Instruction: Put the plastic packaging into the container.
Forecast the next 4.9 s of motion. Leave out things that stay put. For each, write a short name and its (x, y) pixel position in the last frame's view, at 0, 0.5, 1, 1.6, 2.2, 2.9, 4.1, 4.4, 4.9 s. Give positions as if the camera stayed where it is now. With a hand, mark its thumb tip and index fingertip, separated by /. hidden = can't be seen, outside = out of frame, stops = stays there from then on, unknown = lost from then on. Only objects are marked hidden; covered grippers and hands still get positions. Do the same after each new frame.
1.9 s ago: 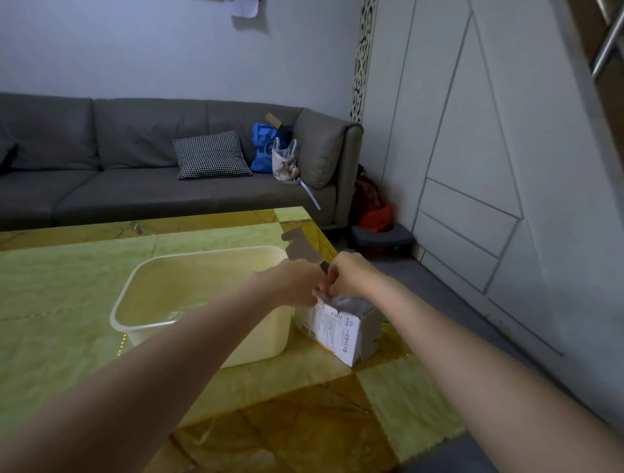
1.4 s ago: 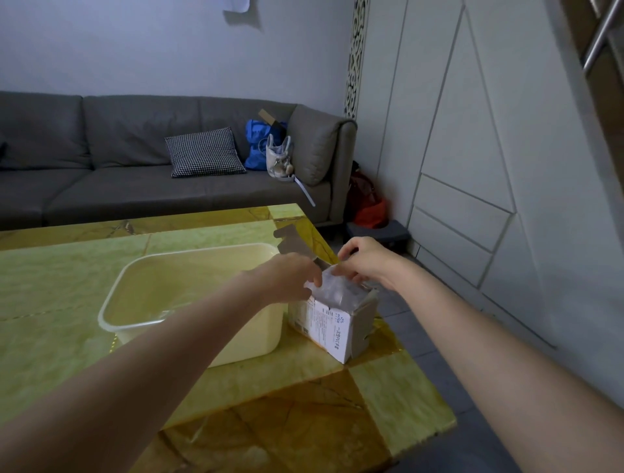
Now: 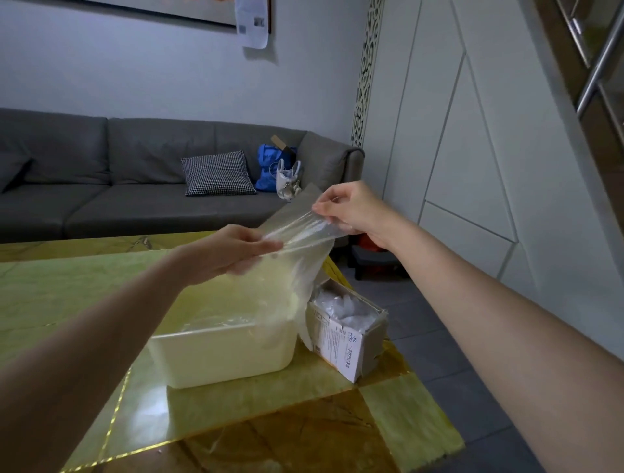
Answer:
clear plastic glove: (291, 256) (234, 293) (241, 307) (217, 326) hidden hidden hidden hidden hidden
clear plastic glove: hidden hidden hidden hidden hidden (344, 312) (353, 292) (355, 266) (337, 216)
left hand: (283, 249)/(273, 261) (245, 278)/(237, 231) (197, 328)/(203, 314) (232, 299)/(238, 290) (314, 284)/(324, 282) (335, 317)/(346, 311) (334, 314)/(352, 294) (329, 320)/(344, 307) (325, 231)/(307, 232)
right hand: (312, 205)/(318, 208) (261, 258)/(252, 261) (272, 272)/(268, 267) (246, 328)/(245, 321) (334, 306)/(349, 296) (347, 288)/(348, 289) (341, 269)/(342, 272) (367, 225)/(365, 227) (367, 175)/(361, 176)

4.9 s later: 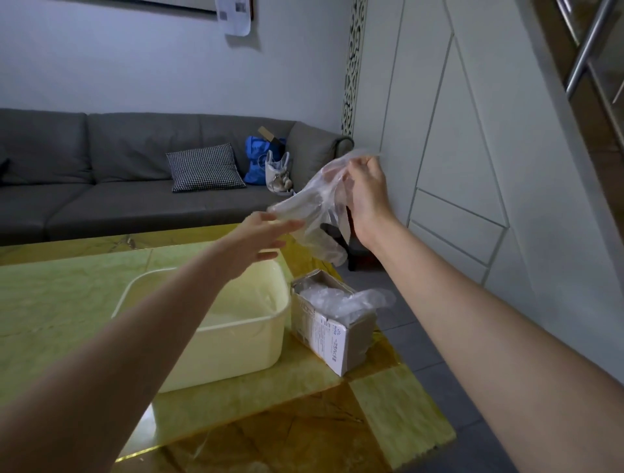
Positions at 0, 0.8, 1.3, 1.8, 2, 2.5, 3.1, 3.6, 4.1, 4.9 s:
clear plastic glove: (320, 207) (286, 261) (260, 239) (197, 286) (216, 306) (229, 317) (216, 321) hidden hidden hidden
clear plastic glove: (356, 302) (356, 302) (356, 302) (356, 302) (356, 302) (356, 302) (356, 302) (335, 304) (337, 283) (299, 213)
left hand: (306, 223)/(290, 225) (274, 212)/(276, 213) (250, 199)/(258, 210) (165, 262)/(156, 255) (217, 294)/(213, 278) (198, 334)/(204, 306) (212, 299)/(211, 302) (305, 283)/(313, 276) (307, 270)/(308, 275) (271, 241)/(274, 240)
right hand: (350, 163)/(343, 164) (260, 223)/(254, 198) (237, 179)/(232, 180) (258, 256)/(244, 266) (245, 285)/(242, 284) (238, 290)/(237, 284) (232, 304)/(233, 300) (324, 301)/(333, 293) (310, 246)/(321, 254) (316, 223)/(318, 232)

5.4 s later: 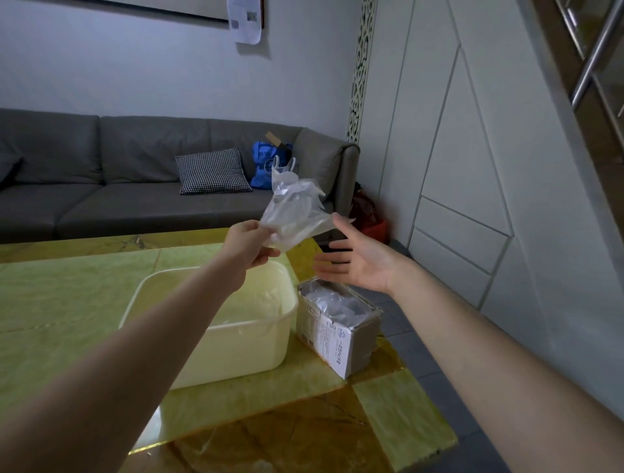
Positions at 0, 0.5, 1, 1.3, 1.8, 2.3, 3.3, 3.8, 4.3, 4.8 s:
clear plastic glove: (294, 212) (305, 230) (292, 242) (292, 245) (225, 252) (230, 318) (259, 311) stops
clear plastic glove: hidden hidden hidden hidden hidden hidden hidden (339, 311) (347, 281) (339, 275)
left hand: (272, 232)/(279, 231) (286, 227)/(293, 239) (217, 240)/(223, 240) (315, 261)/(296, 195) (180, 257)/(187, 238) (198, 328)/(214, 335) (300, 280)/(310, 280) (332, 318)/(342, 312) (333, 313)/(342, 318) (333, 256)/(330, 255)
right hand: (327, 220)/(323, 246) (314, 247)/(316, 231) (369, 220)/(359, 217) (319, 204)/(308, 206) (291, 229)/(272, 230) (270, 312)/(265, 311) (333, 312)/(335, 303) (347, 298)/(346, 296) (348, 234)/(347, 237) (332, 207)/(339, 214)

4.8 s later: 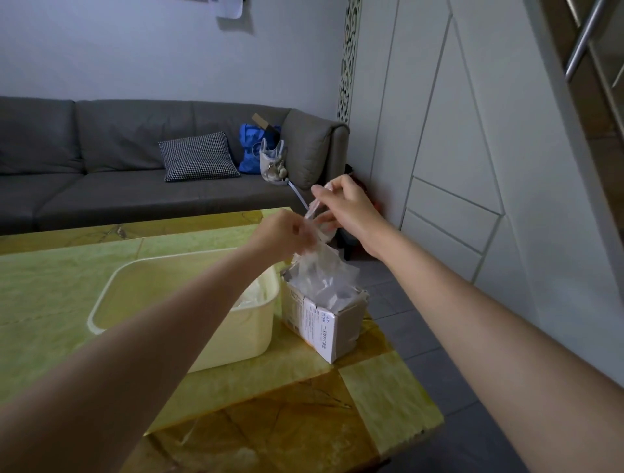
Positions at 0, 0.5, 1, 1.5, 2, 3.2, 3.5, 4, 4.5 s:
clear plastic glove: (320, 258) (293, 224) (304, 221) (276, 259) (203, 237) (175, 301) stops
left hand: (314, 239)/(311, 238) (262, 194)/(267, 207) (252, 230)/(253, 238) (287, 208)/(295, 218) (177, 248)/(160, 255) (193, 285)/(195, 290) (269, 254)/(277, 254) (310, 293)/(310, 291) (307, 297)/(307, 299)
right hand: (310, 187)/(319, 194) (324, 255)/(328, 256) (336, 197)/(341, 193) (268, 194)/(273, 201) (248, 202)/(254, 216) (234, 290)/(233, 287) (309, 256)/(311, 264) (338, 279)/(329, 274) (329, 228)/(332, 237)

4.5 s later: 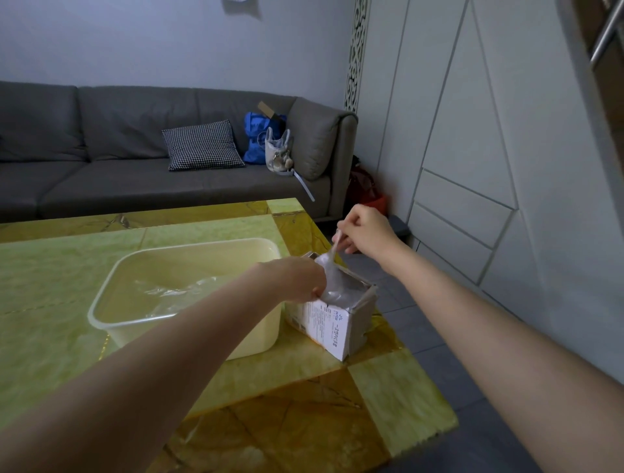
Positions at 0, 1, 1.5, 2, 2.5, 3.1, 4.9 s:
clear plastic glove: (333, 271) (330, 266) (338, 266) (336, 255) (340, 237) (323, 212) (172, 287)
left hand: (317, 292)/(316, 293) (309, 258)/(314, 248) (326, 280)/(335, 266) (321, 293)/(339, 272) (323, 304)/(338, 291) (318, 203)/(297, 184) (173, 232)/(173, 213)
right hand: (341, 220)/(345, 229) (339, 221)/(345, 228) (344, 263)/(319, 232) (339, 231)/(335, 230) (361, 187)/(355, 182) (342, 160)/(324, 156) (241, 241)/(235, 246)

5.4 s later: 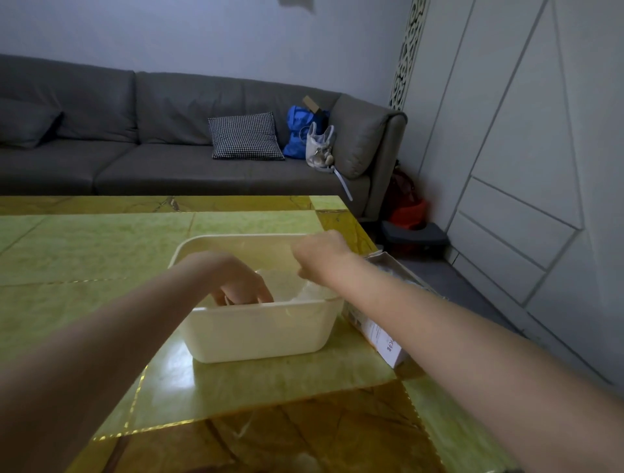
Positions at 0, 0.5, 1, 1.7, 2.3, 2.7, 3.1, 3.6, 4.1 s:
clear plastic glove: (288, 287) (273, 291) stops
clear plastic glove: hidden hidden (379, 284) (403, 269) (397, 240) (395, 224) (395, 225) (392, 241) (369, 212)
small white cardboard box: (378, 330) (378, 330) (378, 330) (378, 330) (389, 320) stops
left hand: (261, 304)/(264, 304) (261, 274)/(267, 275) (370, 285)/(382, 271) (383, 263)/(401, 251) (392, 311)/(391, 310) (410, 308)/(408, 296) (396, 200)/(377, 159) (371, 206)/(380, 220) (336, 151)/(342, 164)

